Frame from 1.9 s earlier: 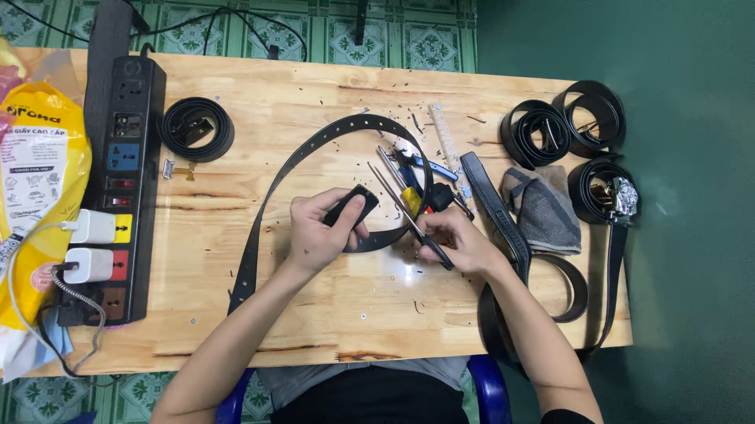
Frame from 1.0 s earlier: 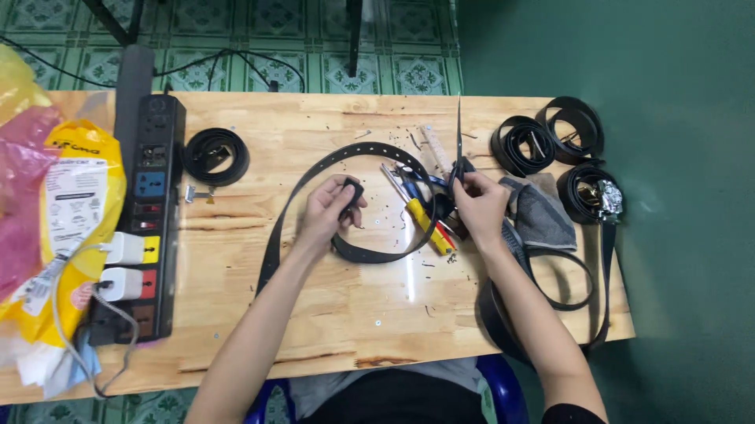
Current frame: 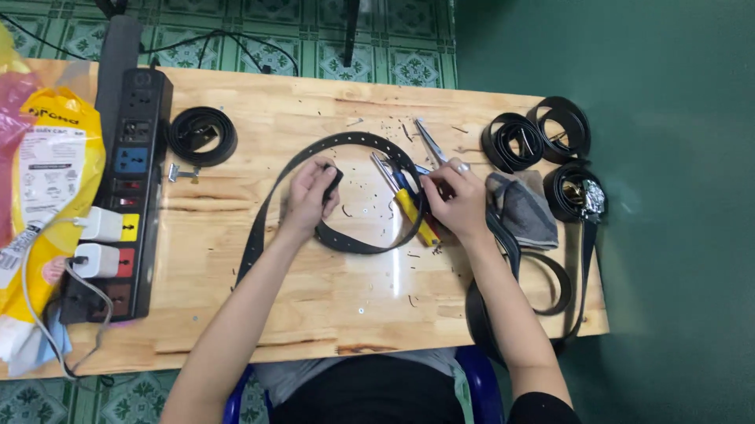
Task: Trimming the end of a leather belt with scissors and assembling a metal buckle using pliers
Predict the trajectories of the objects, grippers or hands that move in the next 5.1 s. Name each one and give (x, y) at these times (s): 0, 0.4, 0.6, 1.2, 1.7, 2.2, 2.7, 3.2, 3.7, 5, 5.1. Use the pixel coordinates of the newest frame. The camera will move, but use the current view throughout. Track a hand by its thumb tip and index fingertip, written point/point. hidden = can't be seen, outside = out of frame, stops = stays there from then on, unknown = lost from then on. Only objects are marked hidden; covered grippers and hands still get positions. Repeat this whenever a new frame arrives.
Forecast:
black perforated leather belt strap: (352, 138) (364, 140) (368, 139) (359, 141) (341, 94) (336, 91) (333, 91) (332, 92) (334, 95) stops
metal pin buckle: hidden hidden hidden (447, 216) (447, 216) (447, 216) (445, 212) (444, 208) (464, 213) (486, 189) (477, 187)
short folded black leather tab: (427, 194) (427, 194) (427, 194) (427, 194) (427, 194) (427, 194) (428, 196) (452, 188) (461, 185) (493, 165) (490, 167)
left hand: (332, 170)/(336, 170) (326, 163)/(345, 164) (312, 160)/(349, 162) (300, 178)/(302, 160) (311, 200)/(298, 167) (358, 211)/(363, 188) (362, 212)/(362, 193) (360, 210)/(359, 194) (356, 189)/(366, 182) (370, 207)/(375, 208) (371, 207)/(375, 209)
right hand: (423, 175)/(425, 177) (436, 176)/(431, 172) (454, 175)/(442, 174) (454, 172)/(442, 184) (479, 172)/(477, 160) (475, 176)/(471, 164) (440, 207)/(428, 188) (449, 189)/(443, 192) (469, 179)/(475, 175) (500, 163)/(502, 151) (501, 164)/(500, 150)

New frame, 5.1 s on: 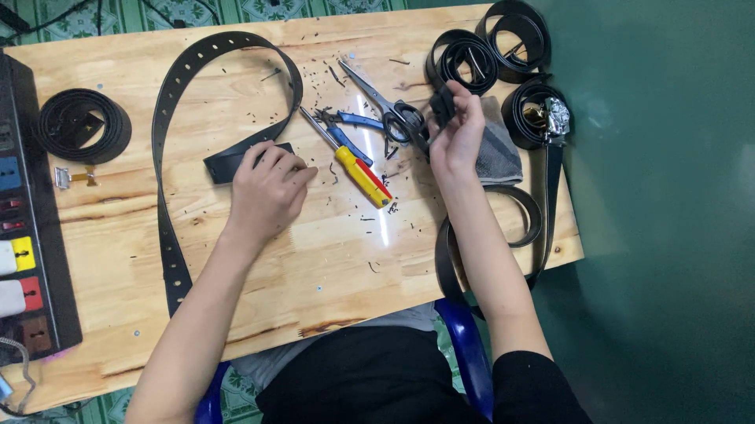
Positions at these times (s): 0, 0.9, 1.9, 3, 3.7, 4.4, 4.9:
black-handled scissors: (383, 106) (383, 106) (383, 106) (386, 101) (411, 86) (403, 86) (403, 86)
metal pin buckle: (428, 132) (385, 80) (382, 83) (282, 174) (289, 180) (292, 180) (295, 181)
short folded black leather tab: (444, 105) (417, 86) (409, 95) (303, 157) (302, 158) (304, 159) (319, 171)
black leather keeper loop: hidden (405, 85) (399, 97) (293, 162) (292, 162) (295, 163) (309, 172)
left hand: (306, 173)/(312, 174) (248, 151)/(260, 140) (222, 145)/(222, 129) (304, 163)/(294, 148) (304, 164)/(294, 149) (305, 164)/(297, 151) (321, 179)/(305, 154)
right hand: (451, 100)/(449, 84) (421, 92)/(425, 72) (417, 103)/(424, 87) (414, 116)/(409, 107) (421, 106)/(429, 96) (385, 139)/(391, 136) (352, 162)/(351, 154)

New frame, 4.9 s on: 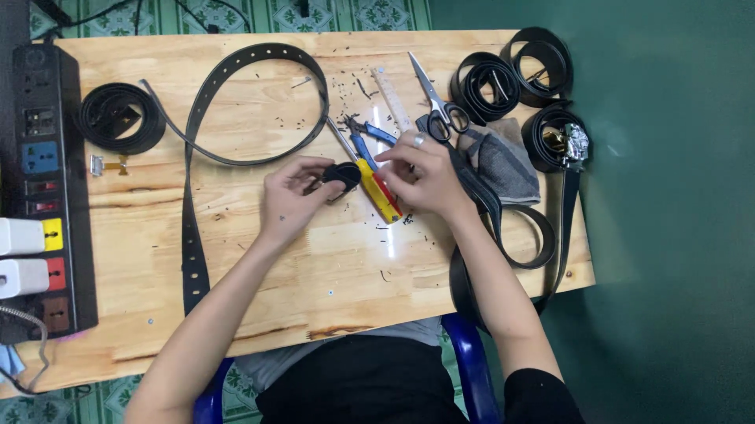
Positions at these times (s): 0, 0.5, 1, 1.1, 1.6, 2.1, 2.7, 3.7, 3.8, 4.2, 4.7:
metal pin buckle: (320, 184) (327, 186) (321, 186) (321, 185) (322, 180) (338, 193) (346, 200) (337, 171) (336, 173) (344, 191) (351, 191)
short folded black leather tab: (343, 175) (352, 180) (344, 182) (344, 182) (327, 155) (354, 172) (359, 178) (408, 171) (408, 171) hidden hidden
black leather keeper loop: (334, 175) (347, 181) (351, 178) (354, 179) (384, 153) hidden hidden (385, 155) (385, 155) hidden hidden
left hand: (344, 183)/(331, 158) (353, 191)/(344, 167) (349, 186)/(341, 164) (348, 187)/(340, 163) (312, 157)/(312, 144) (340, 179)/(345, 164) (342, 185)/(340, 171) (320, 164)/(319, 152) (321, 166)/(317, 153) (339, 187)/(333, 161) (341, 188)/(342, 167)
right hand: (377, 169)/(377, 161) (365, 179)/(367, 167) (355, 196)/(355, 175) (359, 194)/(356, 169) (384, 160)/(389, 148) (359, 181)/(357, 159) (370, 171)/(370, 168) (408, 143)/(423, 167) (402, 144)/(419, 169) (355, 194)/(355, 169) (350, 212)/(352, 169)

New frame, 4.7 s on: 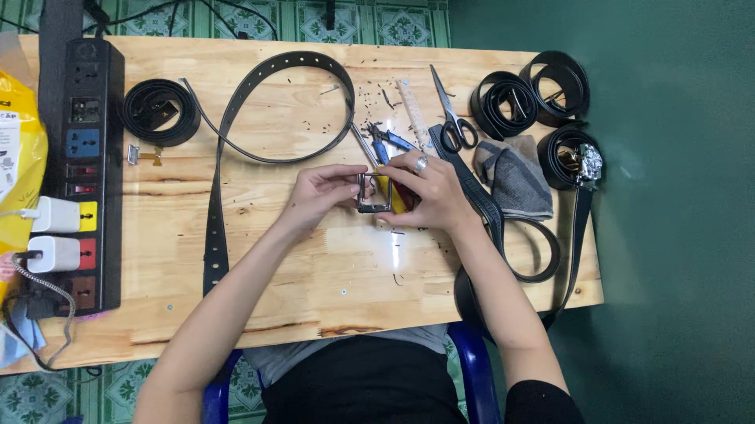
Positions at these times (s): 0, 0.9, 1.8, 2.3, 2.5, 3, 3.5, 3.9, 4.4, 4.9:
metal pin buckle: (374, 193) (350, 188) (357, 199) (359, 196) (357, 201) (358, 192) (347, 189) (355, 192) stops
black leather keeper loop: hidden (407, 163) (397, 165) (393, 171) (387, 177) (400, 166) (373, 187) (377, 185) (370, 188) (371, 183)
left hand: (364, 190)/(366, 170) (349, 173)/(347, 167) (368, 194)/(363, 175) (369, 196)/(362, 173) (367, 194)/(361, 174) (360, 187)/(358, 168) (354, 182)/(361, 161) (361, 183)/(364, 168) (360, 182)/(358, 169) (358, 176)/(356, 168)
right hand: (372, 212)/(378, 171) (403, 165)/(400, 155) (386, 173)/(390, 156) (387, 182)/(387, 166) (382, 188)/(384, 167) (400, 180)/(403, 156) (376, 204)/(373, 178) (377, 204)/(378, 178) (373, 207)/(371, 179) (372, 200)/(372, 173)

